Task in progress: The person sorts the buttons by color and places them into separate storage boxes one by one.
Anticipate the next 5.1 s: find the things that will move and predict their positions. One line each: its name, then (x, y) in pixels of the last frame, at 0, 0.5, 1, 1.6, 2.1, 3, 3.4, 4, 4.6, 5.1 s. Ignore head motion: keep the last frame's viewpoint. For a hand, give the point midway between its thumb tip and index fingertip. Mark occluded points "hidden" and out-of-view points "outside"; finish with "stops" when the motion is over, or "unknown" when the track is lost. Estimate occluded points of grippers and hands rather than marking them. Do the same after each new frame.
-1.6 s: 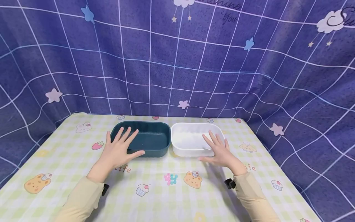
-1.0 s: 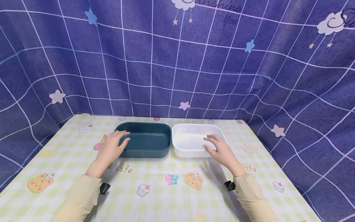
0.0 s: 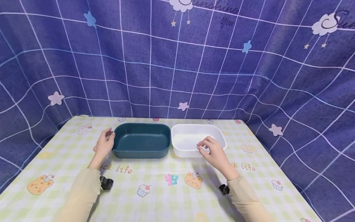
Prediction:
small teal button: (176, 177) (176, 177) (176, 177) (176, 177) (176, 177) (176, 177) (176, 176) (177, 175) (177, 166) (176, 159)
right hand: (194, 147) (185, 154) (177, 164) (176, 171) (175, 175) (174, 177) (174, 176) (175, 174) (175, 167) (174, 159)

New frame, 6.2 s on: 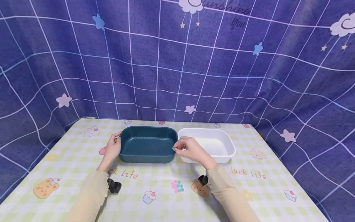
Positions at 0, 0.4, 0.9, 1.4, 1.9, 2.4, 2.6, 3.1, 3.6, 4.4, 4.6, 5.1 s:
small teal button: (174, 149) (168, 147) (162, 143) (154, 144) (152, 143) (152, 142) (152, 142) (151, 141) (154, 149) stops
right hand: (170, 150) (165, 147) (158, 144) (151, 144) (148, 143) (148, 142) (148, 142) (148, 142) (148, 142) (150, 142) (151, 142) (153, 144)

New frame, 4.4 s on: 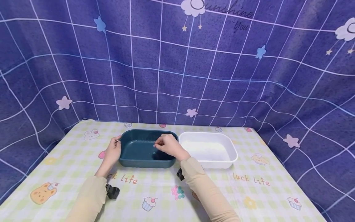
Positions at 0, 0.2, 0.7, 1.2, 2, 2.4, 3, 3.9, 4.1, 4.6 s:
right hand: (151, 146) (151, 146) (153, 148) (155, 152) (162, 158) (165, 159) (167, 165) (171, 173) (171, 174) (173, 176)

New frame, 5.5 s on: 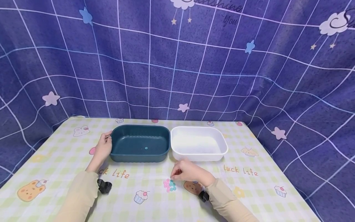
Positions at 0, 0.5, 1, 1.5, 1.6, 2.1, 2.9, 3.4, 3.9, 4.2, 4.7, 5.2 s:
small teal button: (171, 181) (171, 181) (171, 181) (171, 181) (171, 181) (171, 181) (170, 172) (168, 162) (166, 155) (163, 150) (160, 144) (155, 142)
right hand: (168, 179) (169, 180) (169, 181) (168, 181) (167, 181) (167, 180) (167, 172) (166, 162) (163, 155) (159, 150) (156, 144) (152, 143)

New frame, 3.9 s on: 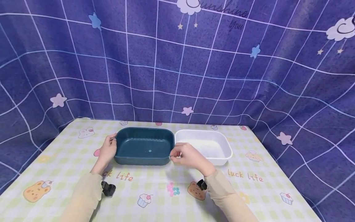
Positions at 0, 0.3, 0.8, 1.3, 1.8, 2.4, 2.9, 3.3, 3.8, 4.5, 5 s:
small teal button: (170, 158) (167, 152) (164, 147) (160, 145) (157, 145) (155, 146) (154, 147) (154, 148) (153, 151) stops
right hand: (167, 158) (164, 153) (161, 147) (156, 145) (153, 145) (152, 146) (151, 148) (150, 147) (150, 147) (153, 147) (157, 148)

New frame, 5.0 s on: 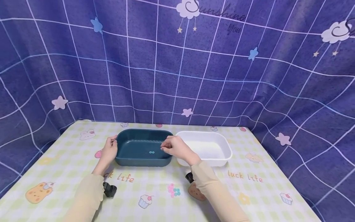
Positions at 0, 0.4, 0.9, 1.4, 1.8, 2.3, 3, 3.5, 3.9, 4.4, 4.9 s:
right hand: (157, 149) (160, 151) (161, 157) (164, 161) (167, 164) (170, 170) (171, 178) (172, 181) (173, 184) (175, 185) (176, 187)

